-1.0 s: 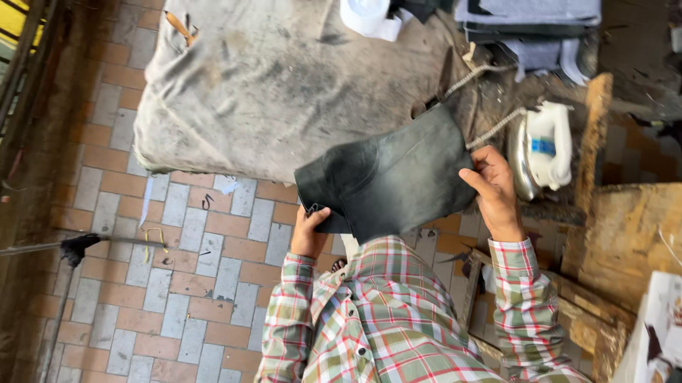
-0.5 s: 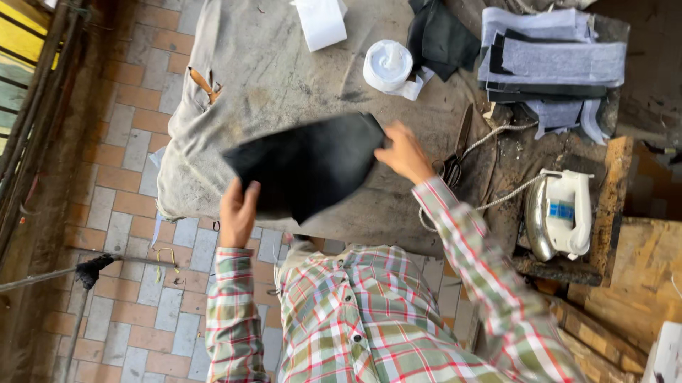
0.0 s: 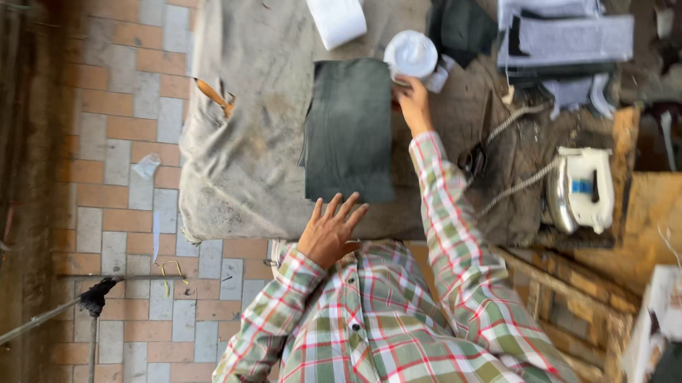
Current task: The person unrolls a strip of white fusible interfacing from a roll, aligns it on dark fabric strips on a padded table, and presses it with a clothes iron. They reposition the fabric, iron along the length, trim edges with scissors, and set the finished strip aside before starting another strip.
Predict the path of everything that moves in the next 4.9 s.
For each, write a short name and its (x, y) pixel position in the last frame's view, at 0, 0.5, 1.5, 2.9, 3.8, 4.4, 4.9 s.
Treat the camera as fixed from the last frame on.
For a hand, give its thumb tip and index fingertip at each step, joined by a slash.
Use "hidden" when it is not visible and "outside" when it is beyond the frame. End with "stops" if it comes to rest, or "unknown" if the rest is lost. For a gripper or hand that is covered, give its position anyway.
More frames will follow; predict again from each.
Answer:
wide white interfacing roll: (337, 19) (337, 19) (337, 19) (330, 163) (248, 176) stops
left hand: (358, 233)/(359, 199) (325, 192)/(310, 184) (306, 190)/(296, 187) (313, 178)/(300, 165) (239, 208)/(224, 181) (301, 202)/(300, 191) (295, 200)/(292, 191)
right hand: (386, 75)/(389, 63) (383, 194)/(392, 186) (399, 70)/(417, 51) (372, 169)/(376, 159) (378, 199)/(382, 185) (385, 184)/(384, 181) (337, 233)/(333, 204)

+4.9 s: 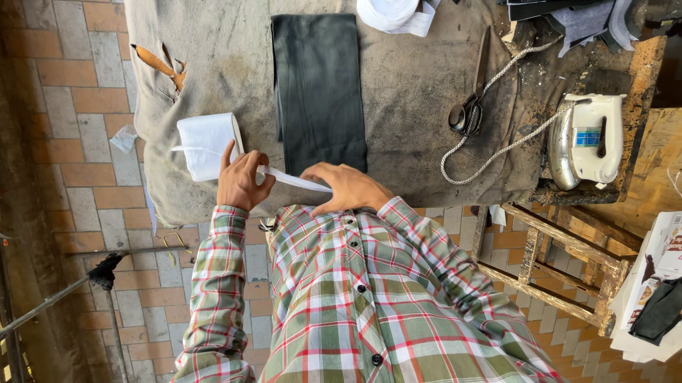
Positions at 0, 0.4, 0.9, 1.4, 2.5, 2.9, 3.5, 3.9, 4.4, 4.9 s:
left hand: (269, 172)/(264, 164) (286, 154)/(278, 148) (291, 146)/(277, 140) (290, 154)/(276, 135) (284, 158)/(274, 139) (285, 147)/(276, 137) (293, 156)/(287, 136) (307, 171)/(307, 154) (285, 170)/(282, 147) (350, 180)/(354, 160)
right hand: (316, 206)/(310, 175) (354, 162)/(354, 149) (365, 164)/(375, 144) (368, 162)/(380, 144) (373, 164)/(384, 147) (373, 164)/(383, 147) (374, 164)/(385, 146) (341, 175)/(337, 162) (393, 155)/(398, 143) (452, 108)/(477, 93)

